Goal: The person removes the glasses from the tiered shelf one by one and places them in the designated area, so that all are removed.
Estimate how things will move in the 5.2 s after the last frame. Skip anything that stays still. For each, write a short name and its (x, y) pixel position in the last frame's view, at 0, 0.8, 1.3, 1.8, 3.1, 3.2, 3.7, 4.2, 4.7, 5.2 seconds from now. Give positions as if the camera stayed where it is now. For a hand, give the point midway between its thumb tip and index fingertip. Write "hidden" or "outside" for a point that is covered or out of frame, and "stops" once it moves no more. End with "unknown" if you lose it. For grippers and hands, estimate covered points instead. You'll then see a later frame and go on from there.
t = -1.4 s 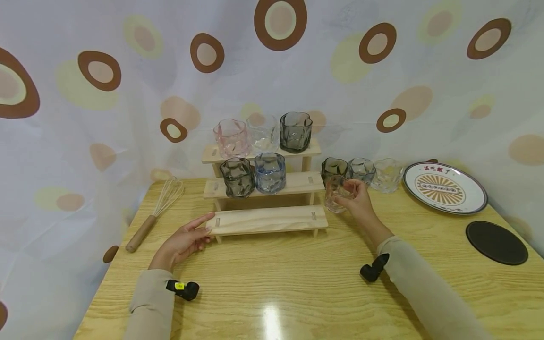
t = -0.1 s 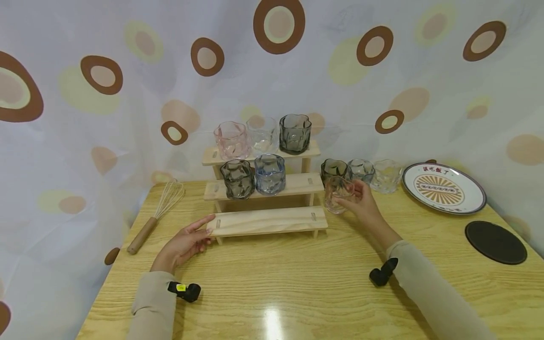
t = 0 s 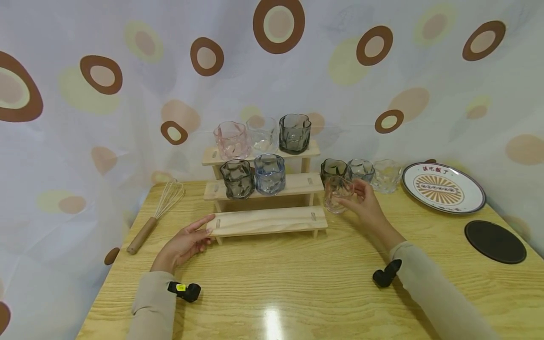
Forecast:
blue faceted glass: (269, 175) (269, 175) (269, 175) (269, 175) (270, 175) (270, 175) (279, 176) (298, 177) (339, 175) (376, 179)
right hand: (351, 187) (345, 173) (310, 175) (290, 174) (277, 165) (277, 165) (284, 168) (303, 169) (344, 167) (379, 171)

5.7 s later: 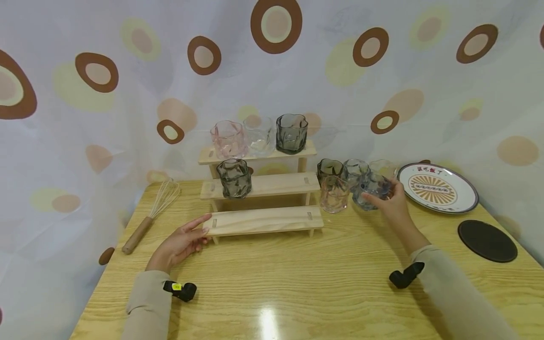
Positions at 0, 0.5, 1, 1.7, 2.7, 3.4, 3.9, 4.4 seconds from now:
right hand: (379, 183) (371, 186) (370, 187) (370, 187) (379, 181) (359, 172) (317, 174) (283, 176)

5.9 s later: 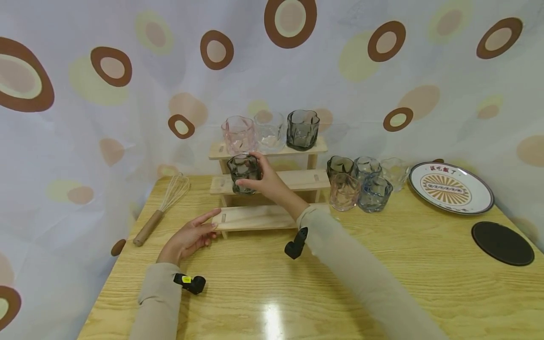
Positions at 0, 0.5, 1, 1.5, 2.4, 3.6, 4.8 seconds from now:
dark gray faceted glass: (246, 174) (247, 175) (268, 179) (318, 178) (414, 185) (409, 195) (407, 195)
right hand: (251, 166) (253, 167) (272, 171) (322, 170) (415, 176) (412, 186) (411, 185)

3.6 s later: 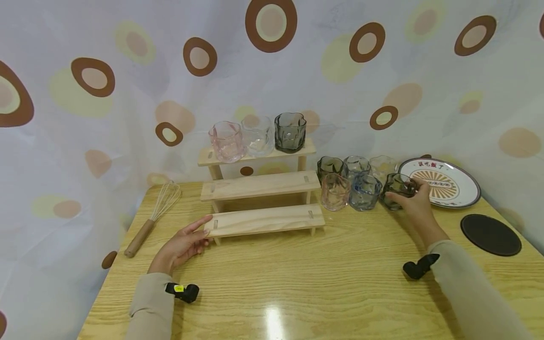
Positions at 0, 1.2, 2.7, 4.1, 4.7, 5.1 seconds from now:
right hand: (401, 183) (400, 182) (370, 145) (297, 122) unknown

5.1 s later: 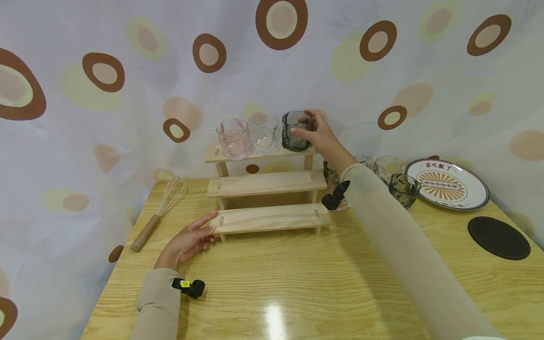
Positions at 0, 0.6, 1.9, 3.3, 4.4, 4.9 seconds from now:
dark gray faceted glass: (298, 131) (305, 137) (368, 188) (358, 218) (361, 218) (349, 219)
right hand: (303, 122) (310, 128) (366, 177) (357, 207) (355, 206) (363, 202)

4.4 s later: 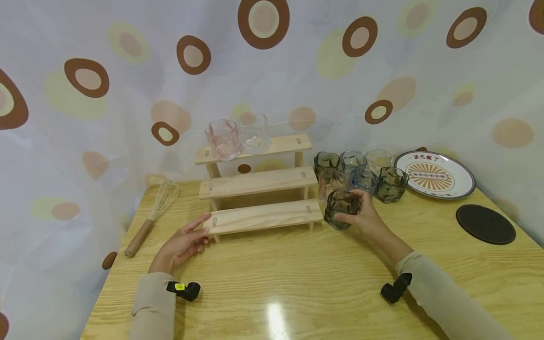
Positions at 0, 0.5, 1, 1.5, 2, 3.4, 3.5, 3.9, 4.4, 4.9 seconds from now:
dark gray faceted glass: (342, 210) (326, 210) stops
clear faceted glass: (253, 133) (253, 133) (253, 133) (253, 133) (253, 133) (253, 133) (253, 133) (258, 134) (271, 138) (308, 136)
right hand: (346, 201) (353, 196) (359, 182) (332, 158) (297, 141) (259, 123) (258, 123) (261, 125) (276, 129) (312, 127)

